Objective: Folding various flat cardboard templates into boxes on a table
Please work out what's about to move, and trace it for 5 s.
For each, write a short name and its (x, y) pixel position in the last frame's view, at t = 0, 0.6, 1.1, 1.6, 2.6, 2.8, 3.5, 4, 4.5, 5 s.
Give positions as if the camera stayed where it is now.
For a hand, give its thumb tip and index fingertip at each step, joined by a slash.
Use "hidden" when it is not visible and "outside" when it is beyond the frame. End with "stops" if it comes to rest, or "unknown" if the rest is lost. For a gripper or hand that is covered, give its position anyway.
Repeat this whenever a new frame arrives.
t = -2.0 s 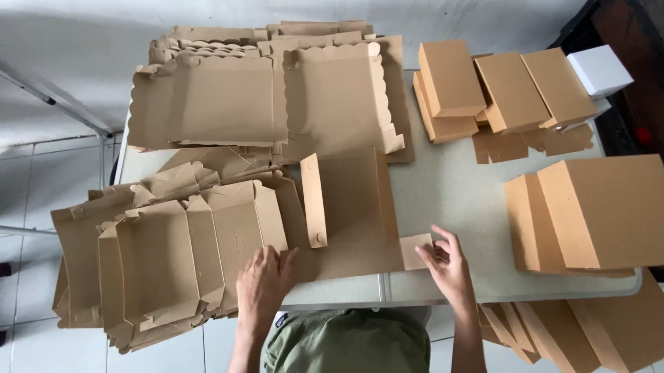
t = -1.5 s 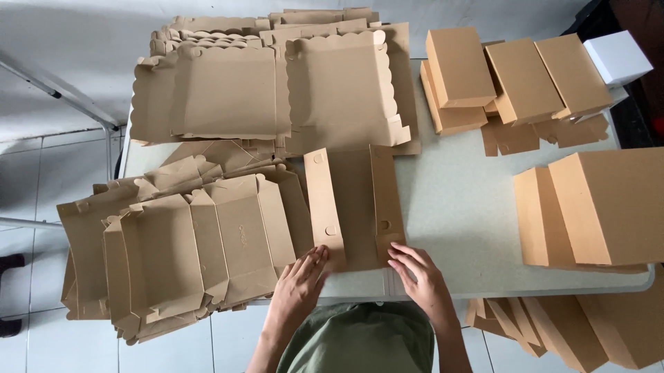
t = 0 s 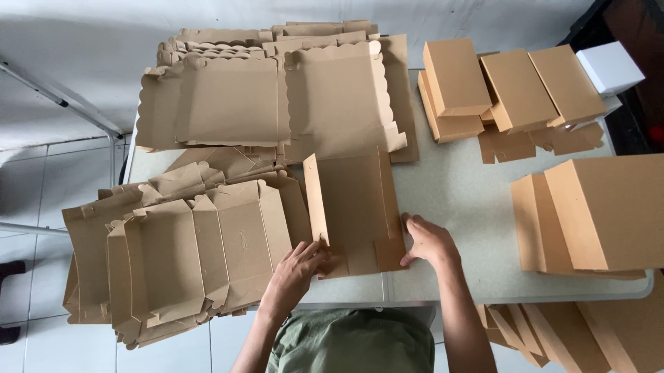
scalloped brown cardboard box template: (344, 162) (343, 159) (342, 156) (341, 158) (322, 160) (327, 181) (336, 185) (340, 188) (373, 223) (366, 221)
left hand: (309, 266)/(326, 259) (315, 265)/(330, 256) (321, 257)/(322, 260) (335, 228)/(309, 199) (357, 240)/(338, 220) (381, 271)/(382, 268) (330, 266)/(330, 219) (331, 236)/(323, 242) (380, 288)/(377, 283) (317, 214)/(307, 190)
right hand: (404, 269)/(407, 228) (396, 251)/(409, 231) (387, 251)/(402, 227) (385, 251)/(389, 221) (416, 234)/(440, 209) (431, 223)/(456, 200) (471, 237)/(446, 220) (433, 247)/(434, 247) (489, 198)/(475, 199) (462, 198)/(458, 195)

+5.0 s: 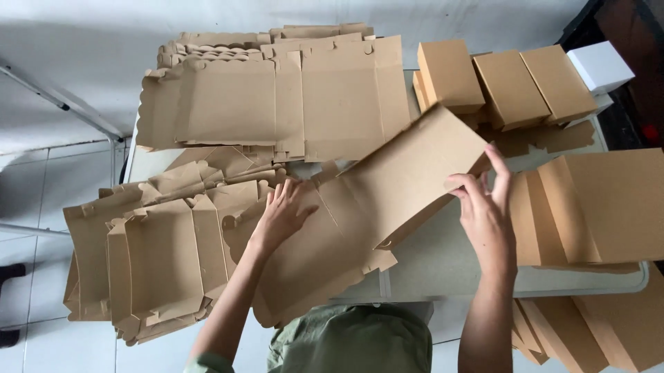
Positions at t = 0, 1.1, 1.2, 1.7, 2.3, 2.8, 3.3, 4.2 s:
scalloped brown cardboard box template: (363, 214) (367, 234) (372, 230) (358, 195) stops
left hand: (316, 210)/(306, 187) (299, 219)/(309, 219) (292, 221)/(301, 217) (313, 211)/(307, 200) (333, 227)/(326, 206) (323, 212)/(322, 200) (325, 210)/(322, 201) (324, 207)/(324, 196)
right hand: (455, 190)/(452, 185) (452, 242)/(450, 245) (472, 232)/(466, 243) (402, 180)/(402, 172) (395, 213)/(389, 200) (388, 204)/(384, 194) (387, 204)/(389, 190) (390, 203)/(391, 202)

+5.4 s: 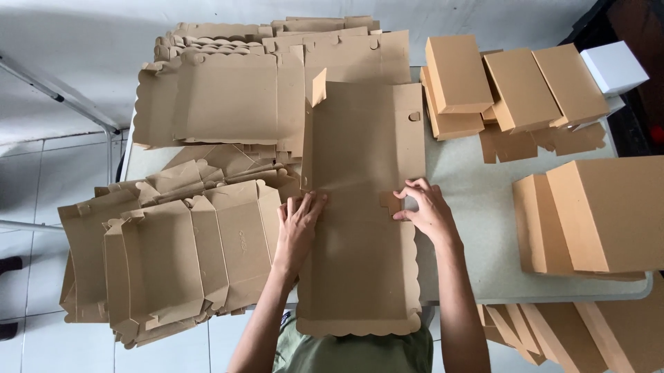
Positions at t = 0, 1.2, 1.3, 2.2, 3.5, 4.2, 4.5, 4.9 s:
scalloped brown cardboard box template: (357, 204) (360, 190) (364, 185) (358, 174) stops
left hand: (306, 220)/(324, 201) (314, 248)/(320, 230) (323, 244)/(321, 218) (365, 241)/(349, 208) (383, 222)/(393, 197) stops
right hand: (394, 220)/(400, 201) (421, 240)/(415, 226) (427, 230)/(415, 212) (360, 242)/(382, 203) (379, 275)/(393, 234) (383, 231)/(395, 205) (379, 225)/(395, 198) (386, 271)/(399, 238)

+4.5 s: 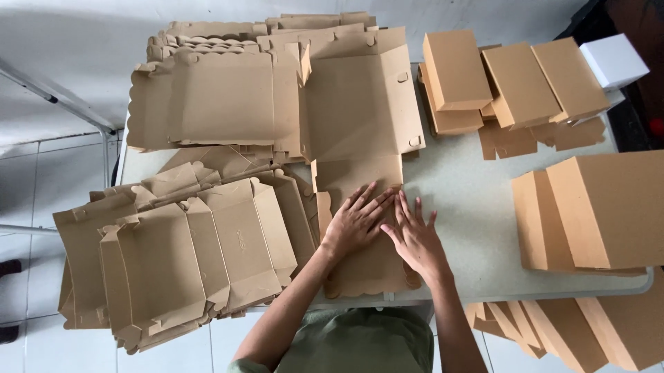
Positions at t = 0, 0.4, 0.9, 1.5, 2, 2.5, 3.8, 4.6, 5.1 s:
left hand: (385, 223)/(394, 197) (384, 220)/(394, 195) (384, 221)/(394, 196) (386, 223)/(392, 198) (385, 221)/(394, 196) (385, 222)/(394, 197) (396, 232)/(400, 222) (403, 216)/(401, 191) (399, 217)/(397, 183)
right hand: (380, 225)/(395, 198) (387, 271)/(400, 238) (390, 269)/(402, 241) (383, 217)/(396, 198) (418, 287)/(410, 255) (407, 288)/(406, 252) (409, 244)/(414, 237) (405, 206)/(396, 185) (401, 188)/(404, 165)

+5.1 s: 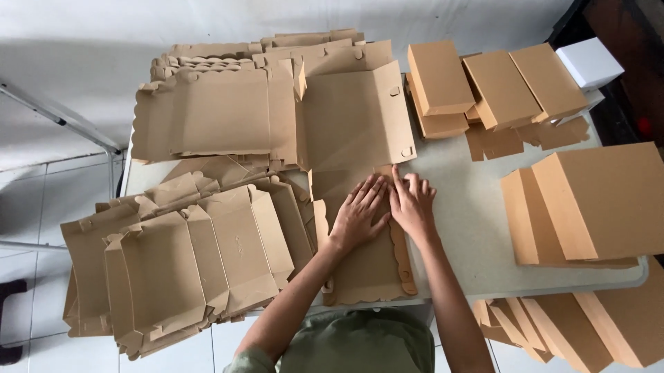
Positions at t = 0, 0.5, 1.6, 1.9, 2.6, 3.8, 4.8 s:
scalloped brown cardboard box template: (353, 180) (351, 180) (351, 181) (352, 180) (352, 180) (353, 186) (358, 194)
left hand: (391, 218)/(386, 184) (391, 215)/(386, 183) (391, 216)/(386, 183) (391, 216)/(387, 183) (393, 216)/(387, 184) (383, 218)/(382, 201) (313, 209)/(296, 185)
right hand: (391, 191)/(393, 168) (388, 202)/(390, 184) (398, 278)/(401, 219) (398, 266)/(401, 201) (392, 236)/(400, 188) (400, 241)/(414, 220) (388, 243)/(412, 207)

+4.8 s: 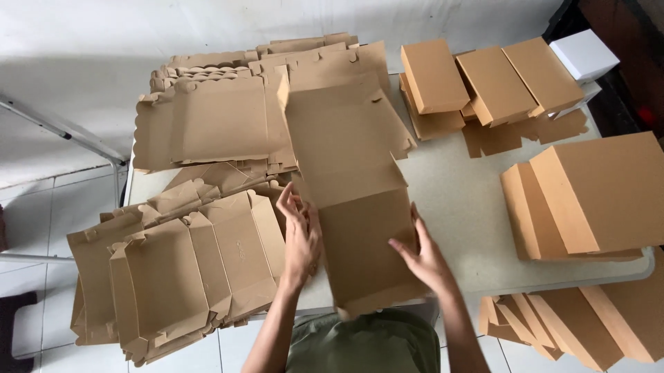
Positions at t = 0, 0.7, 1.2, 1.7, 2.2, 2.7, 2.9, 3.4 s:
scalloped brown cardboard box template: (355, 194) (366, 198) (352, 221) (367, 225) (366, 224) (371, 235) stops
left hand: (311, 209)/(293, 187) (296, 231)/(314, 201) (289, 282)/(316, 260) (367, 295)/(356, 282) (291, 212)/(290, 170) (322, 239)/(321, 208) (324, 227)/(323, 205) (324, 226)/(317, 200)
right hand: (387, 241)/(410, 205) (459, 203)/(429, 181) (447, 211)/(417, 187) (388, 193)/(393, 180) (347, 192)/(347, 153) (348, 221)/(352, 216) (347, 215)/(353, 214) (309, 192)/(320, 195)

